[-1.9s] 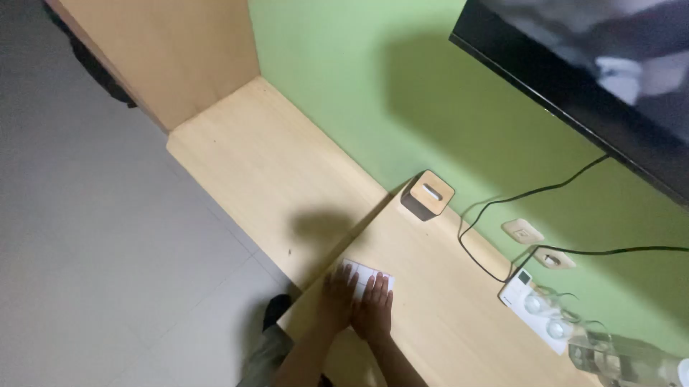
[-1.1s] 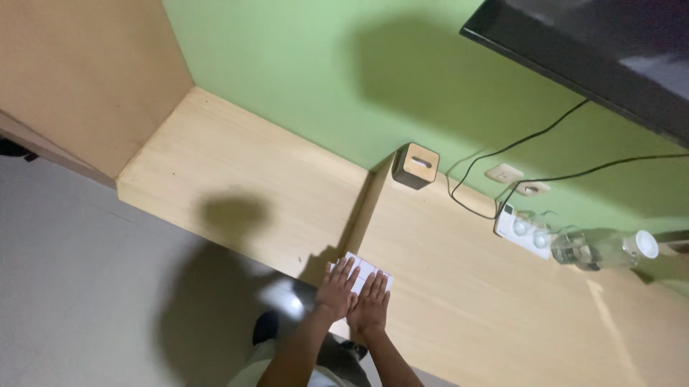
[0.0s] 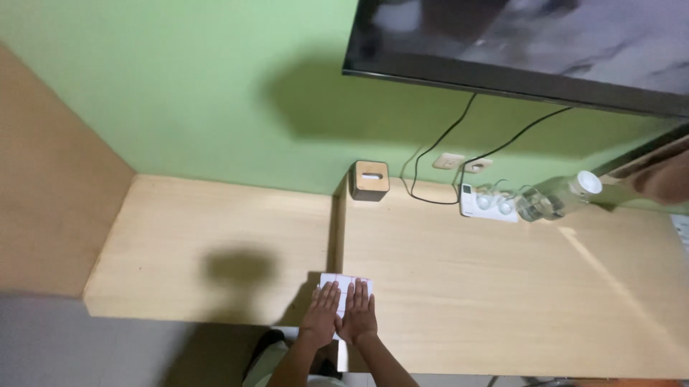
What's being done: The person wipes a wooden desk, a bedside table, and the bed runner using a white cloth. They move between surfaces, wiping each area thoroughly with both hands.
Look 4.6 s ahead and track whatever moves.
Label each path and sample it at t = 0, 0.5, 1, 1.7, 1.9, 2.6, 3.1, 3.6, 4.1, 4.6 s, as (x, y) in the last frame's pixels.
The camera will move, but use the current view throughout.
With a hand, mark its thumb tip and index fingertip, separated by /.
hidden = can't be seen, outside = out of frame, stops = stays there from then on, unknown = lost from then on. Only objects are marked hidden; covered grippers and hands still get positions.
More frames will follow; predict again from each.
white cloth with red checks: (343, 300) (366, 320) (396, 347) (376, 357) (367, 352) outside outside outside outside outside
left hand: (335, 320)/(337, 289) (350, 329)/(369, 304) (388, 336)/(406, 325) (383, 351)/(401, 339) (360, 348)/(380, 342) outside outside outside outside outside
right hand: (335, 317)/(354, 284) (350, 330)/(384, 318) (398, 352)/(425, 347) (400, 361)/(410, 353) (386, 367)/(397, 359) outside outside outside outside outside

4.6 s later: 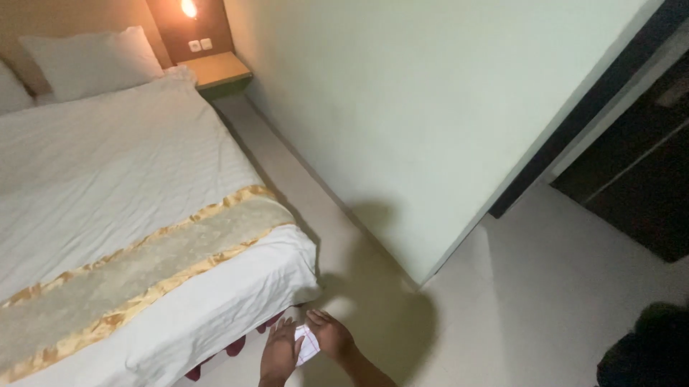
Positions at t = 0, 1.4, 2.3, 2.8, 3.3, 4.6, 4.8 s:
white cloth with red checks: (304, 344) (319, 222) (314, 173) (307, 158) (275, 125) (237, 73) (231, 69)
left hand: (302, 337)/(293, 320) (311, 223)/(309, 216) (310, 172)/(305, 169) (303, 157)/(298, 153) (270, 121)/(267, 118) (231, 72)/(229, 69) (225, 68)/(223, 65)
right hand: (314, 331)/(309, 320) (326, 212)/(320, 204) (321, 167)/(314, 163) unknown

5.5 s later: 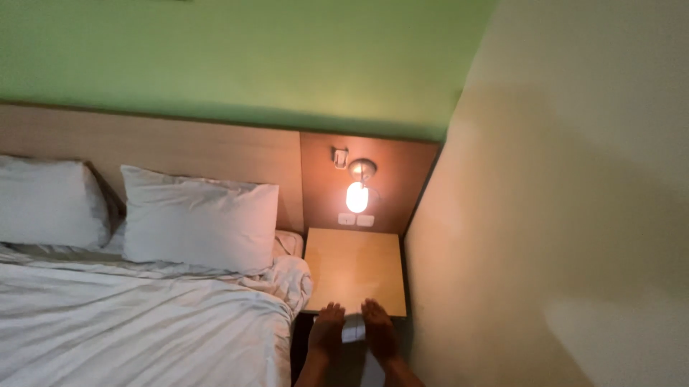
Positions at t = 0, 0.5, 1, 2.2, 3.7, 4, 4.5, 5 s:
white cloth with red checks: (352, 327) (371, 265) (403, 217) (394, 178) (394, 179) (399, 175) (391, 198) (391, 188)
left hand: (342, 325)/(342, 312) (362, 261)/(365, 252) (391, 222)/(396, 206) (390, 195)/(393, 177) (398, 194)/(397, 176) (402, 188)/(401, 170) (394, 210)/(392, 194) (395, 200)/(391, 183)
right hand: (371, 323)/(364, 306) (387, 262)/(386, 249) (414, 211)/(418, 198) (410, 171)/(411, 165) (408, 172)/(410, 170) (409, 170)/(411, 168) (404, 191)/(406, 188) (406, 181)/(410, 179)

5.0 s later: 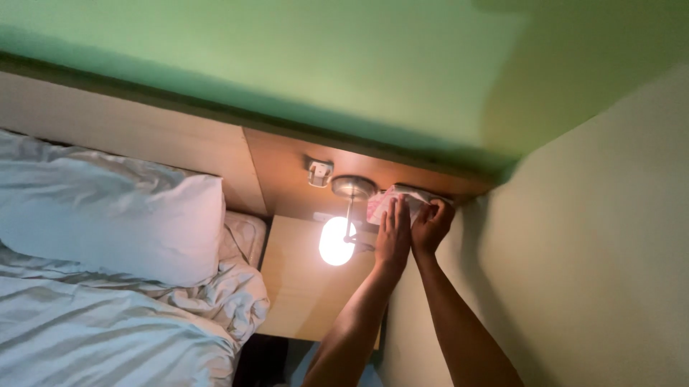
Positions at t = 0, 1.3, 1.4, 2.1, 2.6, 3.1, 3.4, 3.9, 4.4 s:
white cloth with red checks: (401, 206) (383, 240) (376, 256) (330, 299) (325, 290) (287, 249) (287, 250) (308, 312) (307, 303)
left hand: (403, 223)/(402, 199) (374, 278)/(371, 260) (368, 290)/(363, 271) (322, 315)/(318, 298) (330, 308)/(322, 292) (291, 269)/(285, 253) (292, 270)/(284, 255) (309, 334)/(304, 312) (309, 324)/(303, 304)
right hand: (426, 203)/(433, 201) (394, 260)/(397, 259) (384, 274)/(387, 271) (338, 291)/(339, 288) (326, 306)/(329, 285) (289, 263)/(293, 245) (287, 268)/(288, 247) (305, 328)/(307, 305) (304, 321)/(308, 297)

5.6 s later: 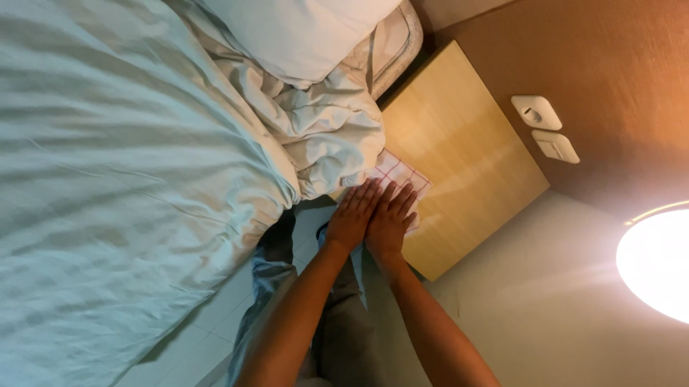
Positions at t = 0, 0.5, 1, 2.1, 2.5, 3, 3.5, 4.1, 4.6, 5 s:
white cloth with red checks: (389, 190) (411, 144) (431, 95) (406, 163) (403, 169) (414, 150) (417, 159) (415, 159) (422, 150) (423, 156)
left hand: (368, 212)/(378, 187) (372, 176)/(385, 150) (373, 161)/(385, 134) (386, 170)/(399, 141) (383, 177)/(394, 147) (404, 152)/(412, 127) (402, 159)/(410, 133) (398, 164)/(409, 133) unknown
right hand: (373, 208)/(394, 184) (390, 159)/(415, 138) (411, 115)/(433, 85) (389, 174)/(412, 152) (386, 181)/(409, 158) (404, 153)/(425, 132) (406, 159)/(420, 139) (398, 169)/(422, 146) (417, 149)/(424, 132) (413, 155)/(426, 137)

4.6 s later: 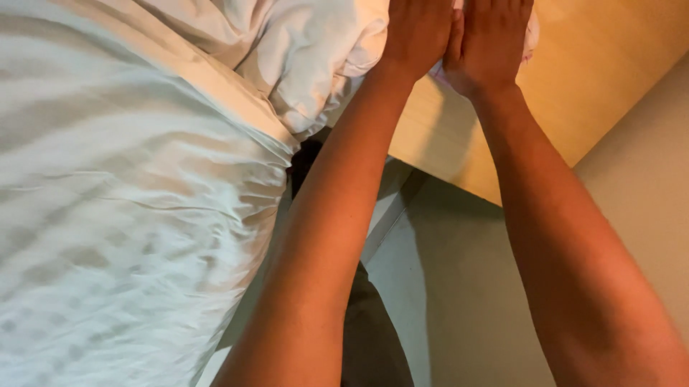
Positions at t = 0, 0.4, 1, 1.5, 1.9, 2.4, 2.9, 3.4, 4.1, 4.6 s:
white cloth with red checks: (467, 17) (471, 26) (478, 9) (486, 7) (486, 46) (484, 57) (513, 40) (513, 43) (523, 63) (544, 58)
right hand: (459, 18)/outside (454, 30)/outside (456, 29)/outside (466, 18)/outside (460, 71)/(495, 18) (459, 80)/(494, 29) (491, 49)/outside (494, 52)/(528, 4) (499, 73)/(538, 26) (540, 54)/(549, 27)

